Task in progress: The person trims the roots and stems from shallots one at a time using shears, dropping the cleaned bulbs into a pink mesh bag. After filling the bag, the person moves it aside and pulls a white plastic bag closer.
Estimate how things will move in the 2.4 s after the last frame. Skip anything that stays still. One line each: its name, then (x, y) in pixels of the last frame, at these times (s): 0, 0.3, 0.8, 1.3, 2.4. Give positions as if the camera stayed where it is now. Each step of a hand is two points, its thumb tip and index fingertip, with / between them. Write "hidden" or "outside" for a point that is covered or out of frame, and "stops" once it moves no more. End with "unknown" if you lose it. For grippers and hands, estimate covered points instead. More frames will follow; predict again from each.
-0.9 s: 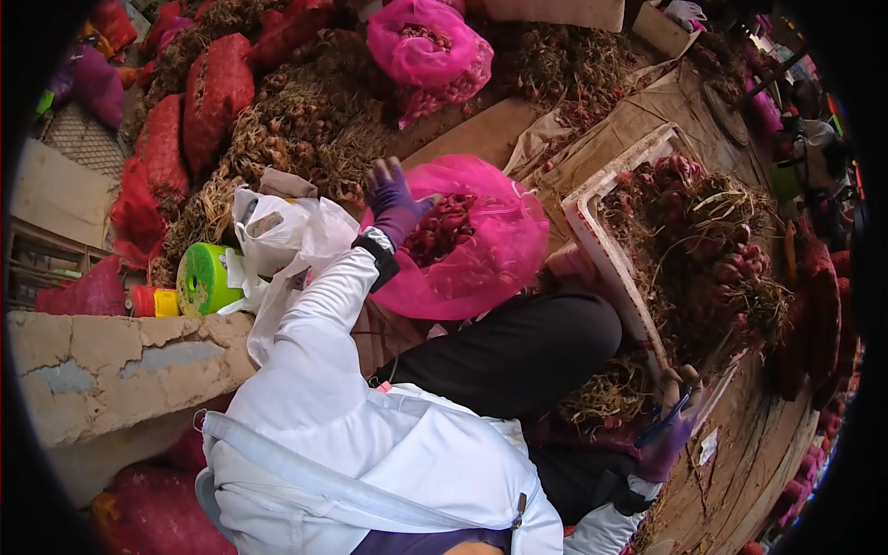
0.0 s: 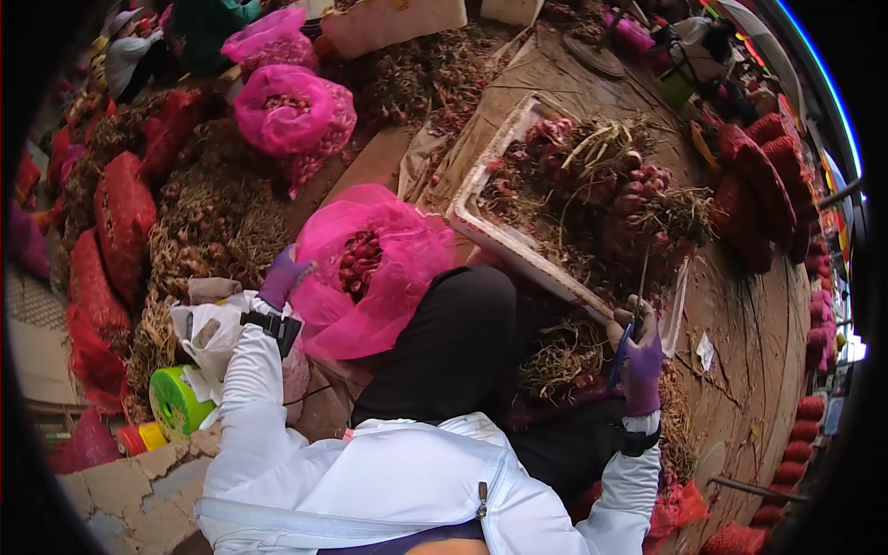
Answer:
blue-handled shears: (630, 327) (563, 265) (574, 249) (580, 278) (580, 278)
left hand: (321, 258)/(306, 241) (388, 216)/(388, 197) (508, 250)/(521, 243) (433, 237)/(446, 232) (356, 374)/(351, 366)
right hand: (615, 328)/(636, 302) (562, 288)/(576, 257) (573, 260)/(588, 250) (505, 288)/(518, 241) (396, 319)/(385, 297)

